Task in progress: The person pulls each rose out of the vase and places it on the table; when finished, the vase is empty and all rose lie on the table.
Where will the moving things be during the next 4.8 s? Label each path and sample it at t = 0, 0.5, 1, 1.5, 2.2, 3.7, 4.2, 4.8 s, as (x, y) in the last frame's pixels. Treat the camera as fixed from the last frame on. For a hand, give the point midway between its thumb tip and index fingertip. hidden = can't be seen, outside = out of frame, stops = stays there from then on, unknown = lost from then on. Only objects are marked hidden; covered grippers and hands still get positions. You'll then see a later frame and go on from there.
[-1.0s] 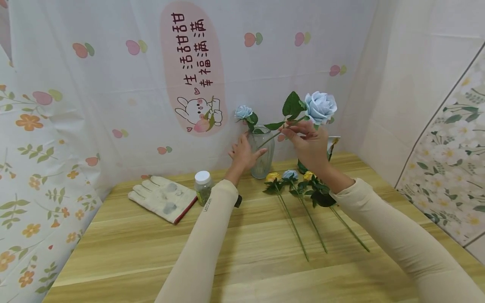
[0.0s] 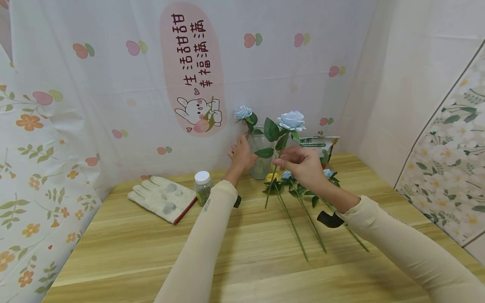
light blue rose: (281, 147) (277, 162) (275, 177) (274, 188) (271, 199) (265, 209) stops
right hand: (280, 158) (279, 167) (278, 181) (277, 191) (275, 203) (266, 211) (266, 208) (267, 204)

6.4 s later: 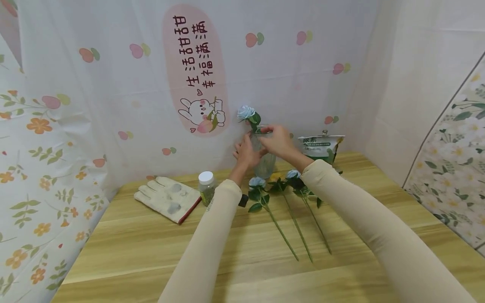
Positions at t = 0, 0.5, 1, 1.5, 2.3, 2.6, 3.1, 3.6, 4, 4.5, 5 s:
light blue rose: (254, 125) (253, 126) (254, 126) (253, 126) (256, 125) (257, 126) (256, 128) (263, 124) (266, 123) (283, 112) (308, 109)
right hand: (263, 134) (260, 136) (258, 136) (257, 134) (259, 130) (260, 130) (260, 130) (264, 129) (265, 125) (278, 114) (296, 112)

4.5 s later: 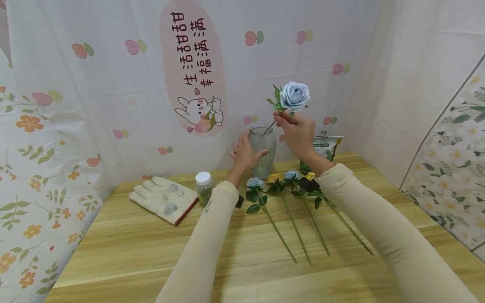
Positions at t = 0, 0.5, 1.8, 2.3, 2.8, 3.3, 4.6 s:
light blue rose: (282, 112) (308, 109) (341, 134) (340, 143) (348, 161) (357, 167) (360, 190)
right hand: (278, 114) (296, 113) (332, 134) (337, 147) (350, 162) (362, 168) (367, 187)

